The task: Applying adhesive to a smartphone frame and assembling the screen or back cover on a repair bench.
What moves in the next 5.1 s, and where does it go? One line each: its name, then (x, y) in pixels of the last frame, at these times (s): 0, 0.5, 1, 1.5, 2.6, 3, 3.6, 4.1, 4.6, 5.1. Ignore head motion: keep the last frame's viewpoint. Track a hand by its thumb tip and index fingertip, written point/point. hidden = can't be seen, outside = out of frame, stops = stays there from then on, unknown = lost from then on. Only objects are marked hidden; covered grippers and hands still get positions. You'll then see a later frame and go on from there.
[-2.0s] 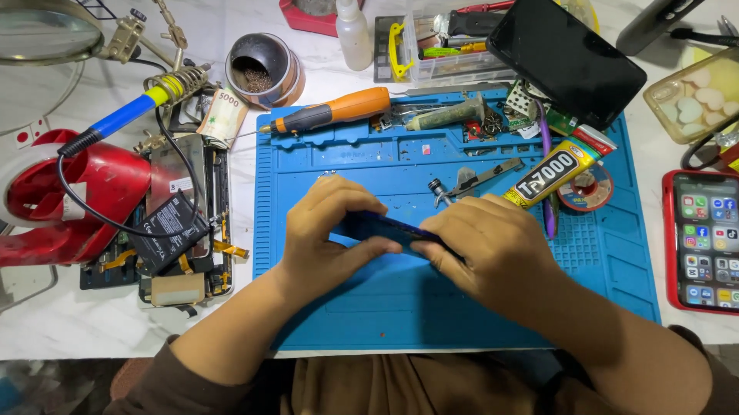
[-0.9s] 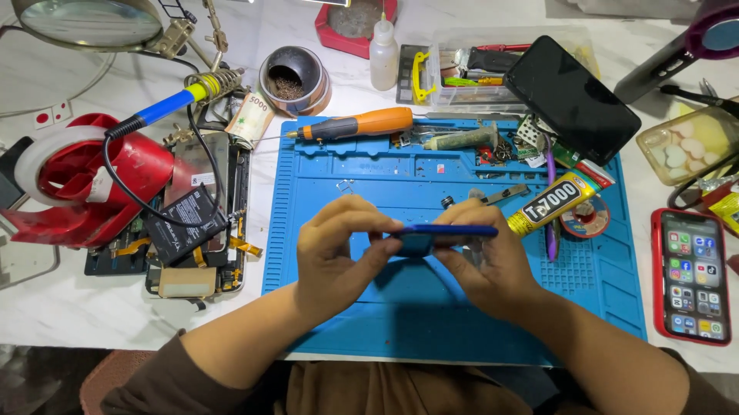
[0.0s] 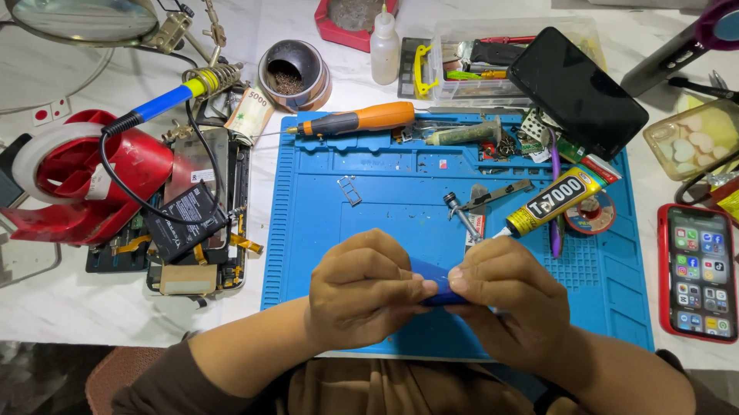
blue smartphone with cracked screen: (432, 286) (446, 224) (449, 232) (446, 233) (415, 238) (422, 243) (424, 260) (420, 275) (439, 280) (430, 286)
left hand: (427, 305)/(430, 287) (419, 236)/(417, 218) (419, 248)/(414, 228) (428, 260)/(412, 226) (409, 249)/(379, 224) (425, 261)/(416, 233) (432, 271)/(431, 255) (410, 300)/(404, 272) (438, 328)/(440, 319) (427, 313)/(425, 284)
right hand: (456, 303)/(456, 286) (506, 221)/(532, 200) (491, 242)/(491, 223) (499, 229)/(499, 215) (440, 260)/(440, 237) (447, 258)/(448, 241) (441, 266)/(442, 256) (446, 289)/(442, 271) (439, 321)/(434, 301) (454, 298)/(449, 283)

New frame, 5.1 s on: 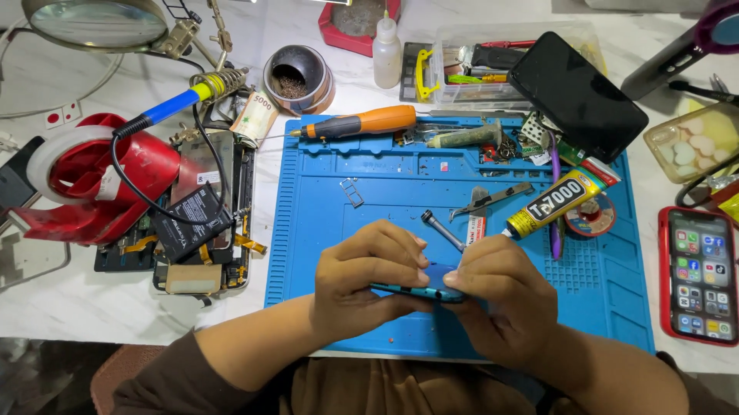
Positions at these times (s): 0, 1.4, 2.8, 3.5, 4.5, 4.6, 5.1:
blue smartphone with cracked screen: (430, 285) (429, 303) (432, 280) (429, 308) (426, 281) (427, 281) (427, 287)
left hand: (427, 311)/(425, 283) (428, 318)/(431, 295) (429, 299)/(420, 270) (421, 330)/(415, 301) (419, 303)/(417, 268) stops
right hand: (454, 297)/(449, 283) (454, 319)/(443, 292) (453, 291)/(472, 266) (441, 322)/(434, 294) (424, 295)/(432, 272) (426, 293)/(432, 272) (428, 301)/(431, 277)

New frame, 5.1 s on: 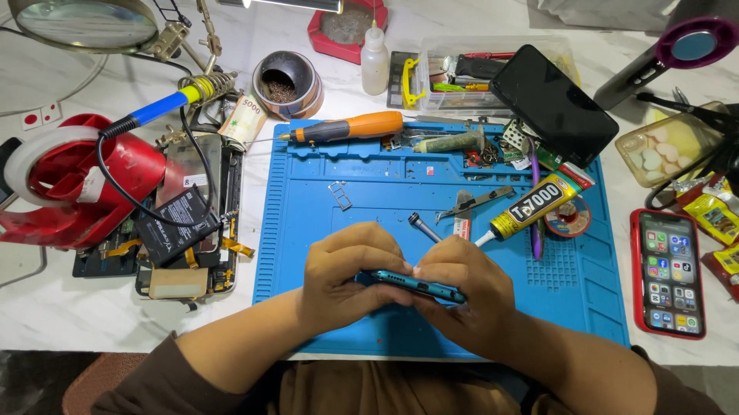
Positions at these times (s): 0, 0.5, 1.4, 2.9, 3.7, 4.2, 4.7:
blue smartphone with cracked screen: (413, 285) (415, 289) (413, 330) (387, 221) (455, 242) (452, 241) (441, 242)
small SIM card tray: (339, 196) (339, 196) (339, 196) hidden hidden (398, 192) (404, 232)
left hand: (409, 301)/(406, 271) (411, 311)/(408, 284) (399, 346)/(391, 356) (305, 175)/(342, 197) (345, 210)/(340, 200) (390, 206)/(389, 200) (399, 238)/(389, 207)
right hand: (414, 299)/(418, 276) (419, 299)/(420, 281) (438, 400)/(469, 356) (432, 260)/(430, 250) (482, 232)/(495, 196) (478, 212)/(487, 184) (452, 222)/(468, 187)

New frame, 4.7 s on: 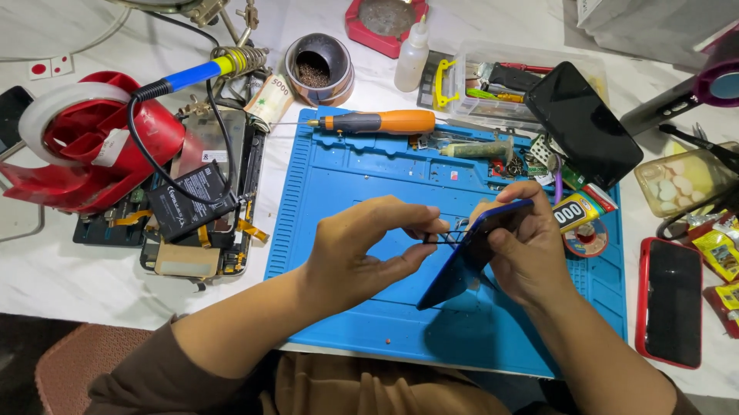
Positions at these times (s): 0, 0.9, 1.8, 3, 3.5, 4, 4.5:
blue smartphone with cracked screen: (471, 251) (475, 252) (467, 261) (445, 245) (408, 233) (410, 238) (409, 240)
red and yellow snack wrapper: (717, 249) (717, 249) (717, 249) (717, 249) (717, 249) (717, 249) (732, 231)
red and yellow snack wrapper: (725, 303) (725, 303) (725, 303) (725, 303) (725, 303) outside hidden
left hand: (440, 244)/(440, 212) (440, 240)/(453, 220) (438, 274)/(453, 205) (416, 223)/(434, 187) (379, 187)/(397, 170) (386, 185)/(398, 173) (390, 187)/(397, 175)
right hand: (487, 233)/(504, 199) (485, 231)/(501, 209) (479, 249)/(498, 223) (459, 243)/(466, 207) (708, 255)/outside outside (729, 257)/outside

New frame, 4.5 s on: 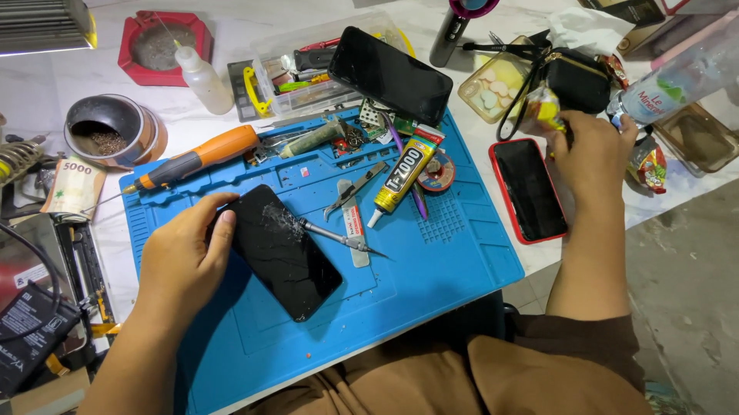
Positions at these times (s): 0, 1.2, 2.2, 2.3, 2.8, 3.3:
red and yellow snack wrapper: (544, 112) (594, 93) (594, 93) (594, 93) (617, 88) (637, 69)
crumpled colorful snack wrapper: (649, 166) (649, 166) (650, 151) (649, 153) (658, 164) (658, 164)
black zippered pouch with strap: (577, 81) (577, 81) (577, 81) (577, 81) (577, 81) (562, 82)
left hand: (228, 216)/(237, 199) (232, 216)/(238, 200) (234, 219)/(238, 205) (236, 222)/(237, 211) (241, 226)/(239, 217) (243, 228)/(236, 221)
right hand: (555, 132)/(559, 118) (639, 176)/(683, 157) (651, 187)/(659, 154) (627, 171)/(645, 145) (568, 146)/(584, 123) (546, 123)/(565, 72)

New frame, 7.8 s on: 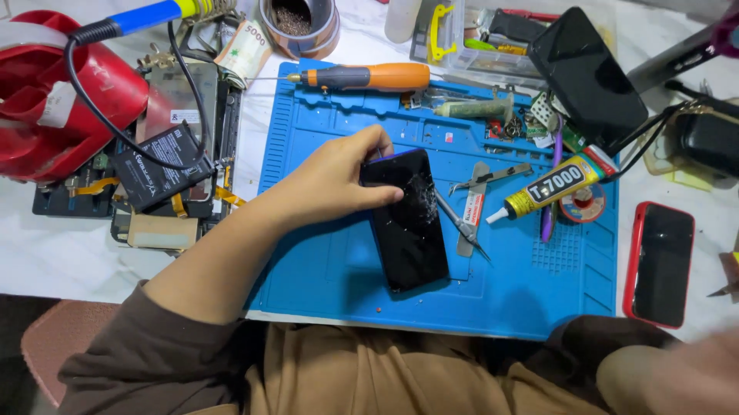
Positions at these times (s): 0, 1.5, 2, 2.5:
blue smartphone with cracked screen: (405, 220) (425, 218) (425, 230) (427, 243)
left hand: (396, 192)/(383, 163) (414, 206)/(413, 171) (430, 223)/(433, 196) (433, 249)/(441, 227)

